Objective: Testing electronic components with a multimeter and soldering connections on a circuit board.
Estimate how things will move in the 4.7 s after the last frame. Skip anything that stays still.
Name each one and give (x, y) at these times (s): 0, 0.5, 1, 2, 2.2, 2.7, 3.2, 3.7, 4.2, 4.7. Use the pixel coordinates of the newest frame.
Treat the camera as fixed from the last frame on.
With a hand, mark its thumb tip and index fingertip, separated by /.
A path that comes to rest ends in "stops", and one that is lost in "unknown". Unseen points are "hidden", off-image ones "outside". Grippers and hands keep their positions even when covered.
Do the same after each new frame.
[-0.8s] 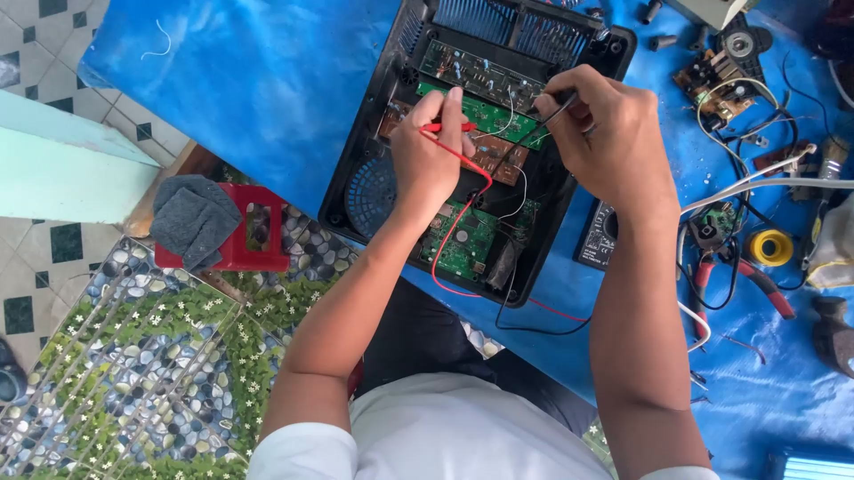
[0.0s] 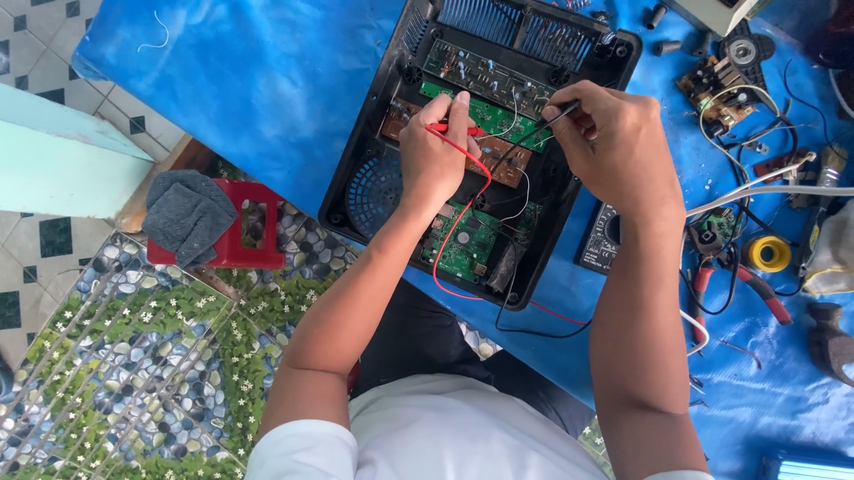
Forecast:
red multimeter probe: (455, 131) (446, 128) (424, 154) (448, 231) (463, 248) (711, 327) outside (822, 307) stops
black multimeter probe: (556, 117) (551, 118) (519, 132) (489, 228) (499, 262) (743, 389) outside outside outside outside
left hand: (462, 98)/(468, 133) (453, 97)/(465, 127) (432, 114)/(449, 151) (452, 202)/(465, 215) (474, 225)/(477, 219) (522, 351)/(518, 342) (530, 379)/(527, 372) (460, 358)/(459, 348) (404, 286)/(383, 295) (411, 268)/(371, 249)
right hand: (551, 111)/(550, 108) (546, 112)/(542, 109) (520, 126)/(516, 116) (493, 229)/(466, 212) (498, 253)/(478, 241) (723, 323)/(725, 307) outside (853, 415)/outside (691, 349)/(713, 324) (697, 330)/(715, 316)

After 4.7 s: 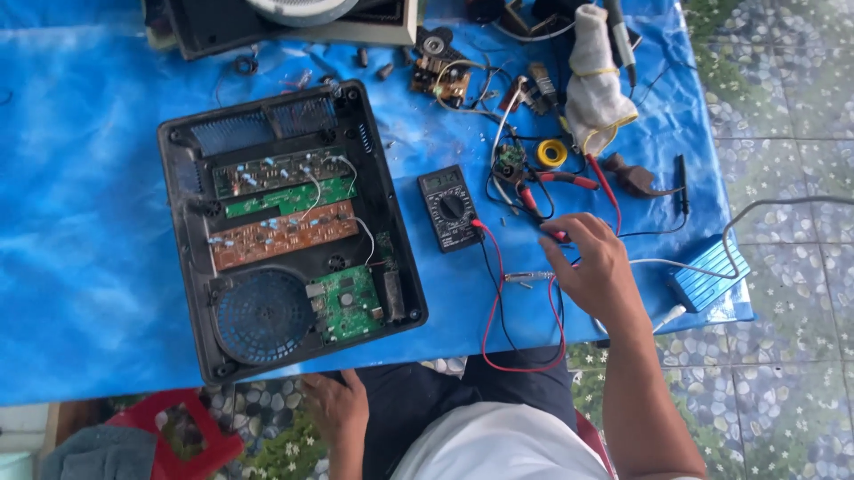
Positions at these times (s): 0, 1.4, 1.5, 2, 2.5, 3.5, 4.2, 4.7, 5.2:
black digital multimeter: (450, 208) (450, 197) (450, 199) (449, 202) (448, 201) hidden hidden hidden (676, 177)
gray soldering iron: (622, 39) (622, 39) (622, 39) (622, 39) (622, 39) (622, 39) (633, 23) (547, 115) (402, 271)
left hand: (341, 359)/(297, 370) (343, 364)/(297, 378) (342, 364)/(298, 376) (342, 368)/(298, 379) (338, 364)/(303, 372) (341, 360)/(297, 374) (339, 362)/(294, 369) (331, 367)/(293, 371) (364, 398)/(308, 382)
right hand: (541, 243)/(544, 225) (424, 211)/(466, 205) (422, 223)/(468, 195) (447, 210)/(454, 201) (428, 225)/(466, 185) (636, 95)/(670, 75) (679, 42)/(675, 34) unknown

